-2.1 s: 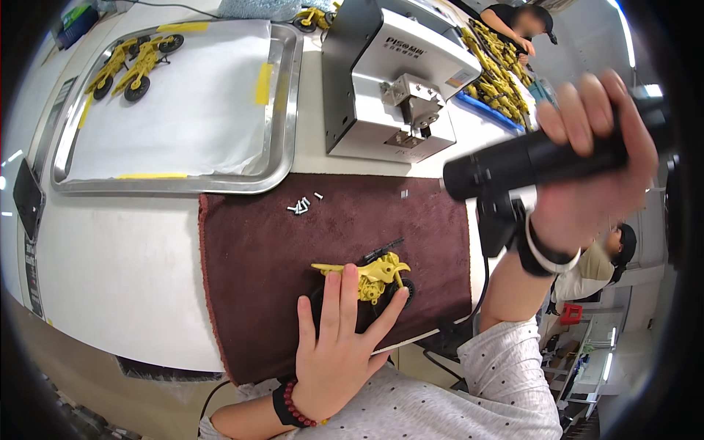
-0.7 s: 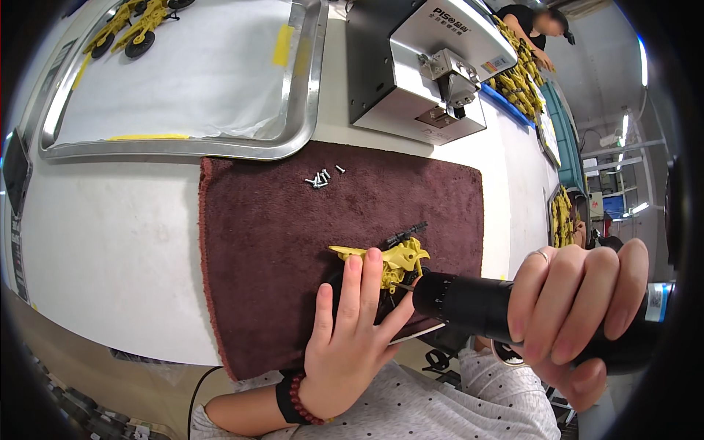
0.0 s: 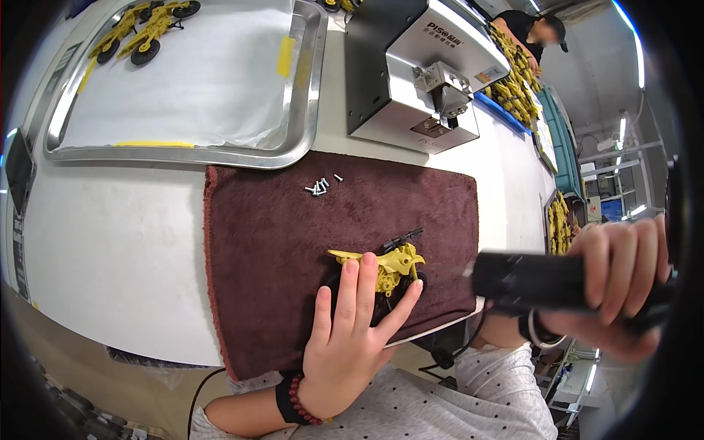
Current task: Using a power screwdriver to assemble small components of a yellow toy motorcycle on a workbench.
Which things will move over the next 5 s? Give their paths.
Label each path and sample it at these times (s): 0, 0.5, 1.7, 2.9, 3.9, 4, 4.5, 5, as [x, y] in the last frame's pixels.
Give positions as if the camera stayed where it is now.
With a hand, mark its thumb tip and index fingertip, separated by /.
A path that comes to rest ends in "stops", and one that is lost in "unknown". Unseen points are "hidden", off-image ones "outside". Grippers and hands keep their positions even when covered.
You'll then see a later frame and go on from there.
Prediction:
black power screwdriver: [572, 284] [591, 112] [585, 105] [554, 285] [542, 312] [550, 313] [559, 315] [538, 311]
left hand: [388, 339]/[415, 281] [390, 343]/[403, 279] [388, 341]/[400, 275] [352, 390]/[362, 324] [359, 283]/[363, 240] [370, 289]/[371, 246] [346, 331]/[352, 307] [380, 376]/[386, 307]
right hand: [633, 345]/[656, 270] [640, 97]/[628, 79] [623, 81]/[611, 69] [651, 302]/[655, 242] [621, 331]/[627, 272] [624, 331]/[629, 277] [618, 328]/[622, 290] [605, 327]/[608, 280]

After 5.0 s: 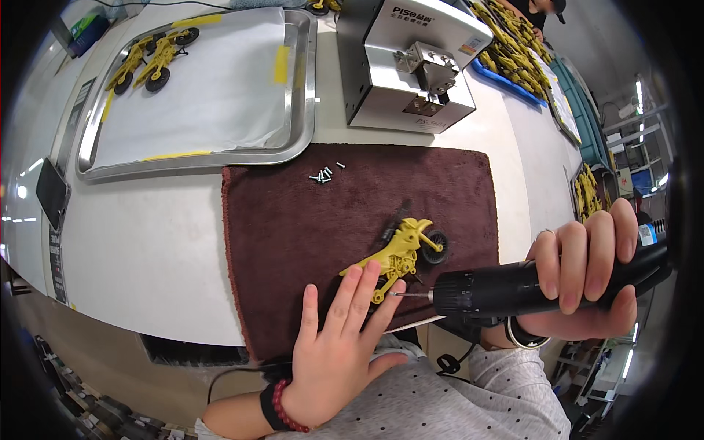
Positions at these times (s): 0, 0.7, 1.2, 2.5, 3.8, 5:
black power screwdriver: [548, 284] [535, 286] [534, 289] [494, 332] [601, 88] [563, 76]
yellow toy motorcycle: [396, 257] [399, 254] [397, 257] [395, 255] [408, 257] [410, 254]
left hand: [400, 360]/[401, 288] [401, 339]/[393, 299] [374, 310]/[375, 297] [373, 308]/[373, 292] [373, 296]/[375, 284] [371, 303]/[392, 259]
right hand: [624, 300]/[626, 245] [617, 304]/[622, 240] [612, 313]/[622, 241] [520, 407]/[581, 340] unknown

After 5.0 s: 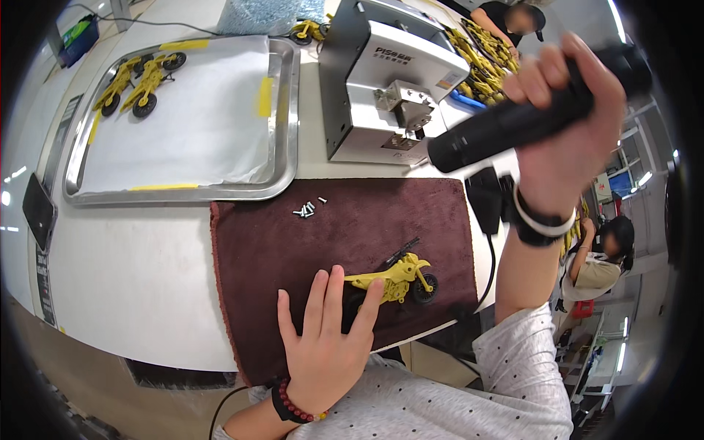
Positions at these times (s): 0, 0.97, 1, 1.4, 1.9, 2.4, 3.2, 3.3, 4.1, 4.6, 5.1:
black power screwdriver: [539, 113] [562, 135] [555, 130] [547, 112] [532, 75] [542, 167] [488, 240] [486, 243] [471, 273] [468, 273] [451, 266]
yellow toy motorcycle: [392, 279] [398, 282] [396, 281] [395, 281] [395, 281] [395, 282] [384, 283] [384, 285] [378, 283] stops
left hand: [356, 325]/[374, 285] [361, 321]/[379, 287] [361, 321]/[379, 287] [356, 327]/[377, 287] [360, 323]/[377, 288] [357, 324]/[378, 288] [366, 318]/[380, 285] [366, 319]/[380, 285] [368, 320]/[374, 301] unknown
right hand: [592, 68]/[568, 57] [634, 126]/[615, 109] [627, 115]/[604, 101] [601, 88]/[586, 77] [566, 28]/[551, 27] [621, 115]/[601, 103] [582, 221]/[557, 169] [586, 235]/[563, 173] [523, 357]/[568, 231] [506, 370]/[564, 236] [473, 356]/[528, 237]

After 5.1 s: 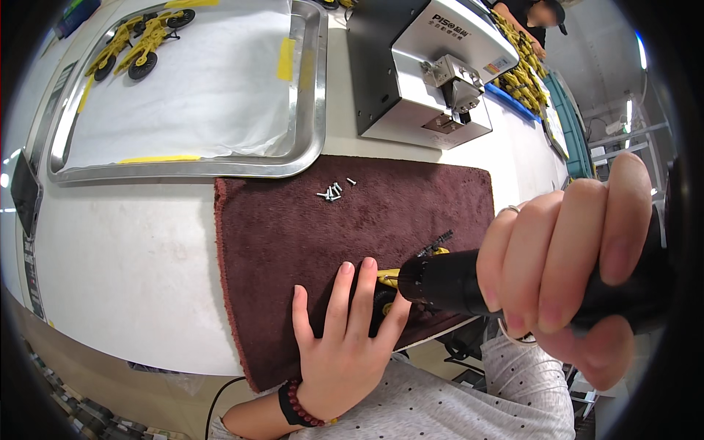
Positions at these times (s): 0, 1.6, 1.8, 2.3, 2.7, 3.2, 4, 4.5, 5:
black power screwdriver: [533, 282] [602, 248] [595, 214] [583, 213] [576, 202] [535, 186] [558, 217] [570, 230] [579, 230]
yellow toy motorcycle: [393, 277] [418, 287] [418, 287] [418, 287] [402, 268] [145, 380] hidden hidden hidden
yellow toy motorcycle: [151, 40] [151, 40] [151, 40] [151, 40] [151, 40] [151, 40] [151, 40] [243, 83] [413, 267]
left hand: [389, 315]/[394, 298] outside/[549, 426] unknown
right hand: [544, 378]/[615, 258] [622, 246]/[615, 213] [608, 210]/[608, 184] [595, 194]/[593, 185] [593, 182]/[589, 171] [579, 168]/[574, 151] [591, 205]/[586, 191] [604, 226]/[596, 204] [611, 228]/[607, 207]

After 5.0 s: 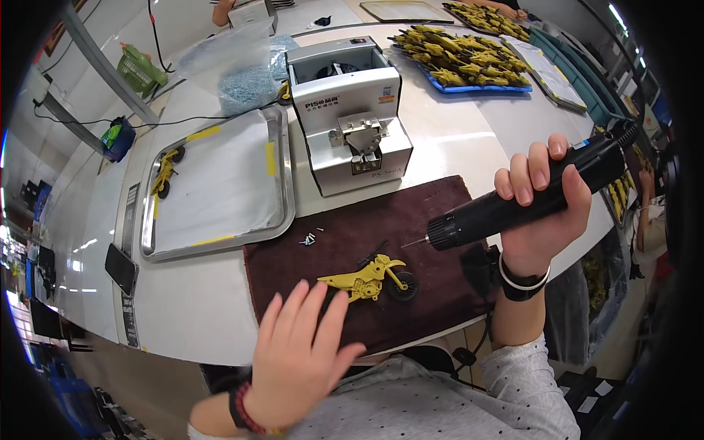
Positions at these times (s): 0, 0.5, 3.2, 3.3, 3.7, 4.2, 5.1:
black power screwdriver: [528, 198] [541, 170] hidden [416, 80] [436, 194] [397, 208] [471, 170]
yellow toy motorcycle: [367, 280] [376, 284] [377, 287] [382, 287] stops
left hand: [356, 353]/[343, 299] [426, 328]/[395, 280] [420, 329]/[402, 287] stops
right hand: [575, 172]/[559, 150] [608, 125]/[583, 109] unknown

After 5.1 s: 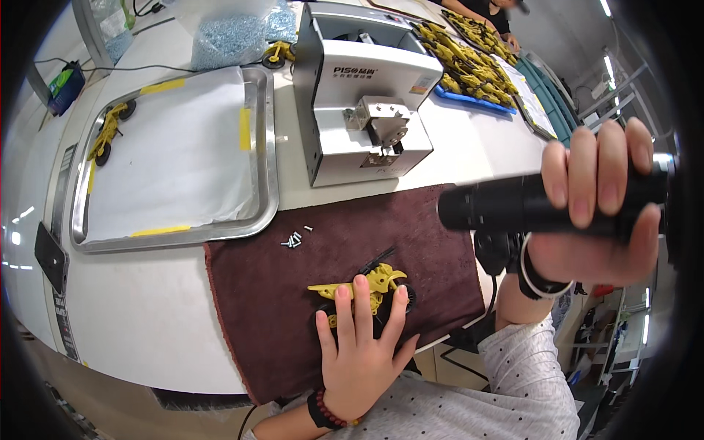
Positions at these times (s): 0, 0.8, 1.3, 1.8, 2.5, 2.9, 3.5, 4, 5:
black power screwdriver: [556, 202] [534, 101] [526, 100] [527, 96] [545, 142] [551, 293] [530, 278] [526, 297] [538, 100]
right hand: [652, 226]/[637, 156] [580, 64]/[562, 38] [571, 60]/[553, 34] [570, 55]/[553, 32] [601, 100]/[577, 67] [608, 321]/[624, 254] [559, 310]/[577, 246] [510, 336]/[556, 281] [587, 62]/[570, 35]

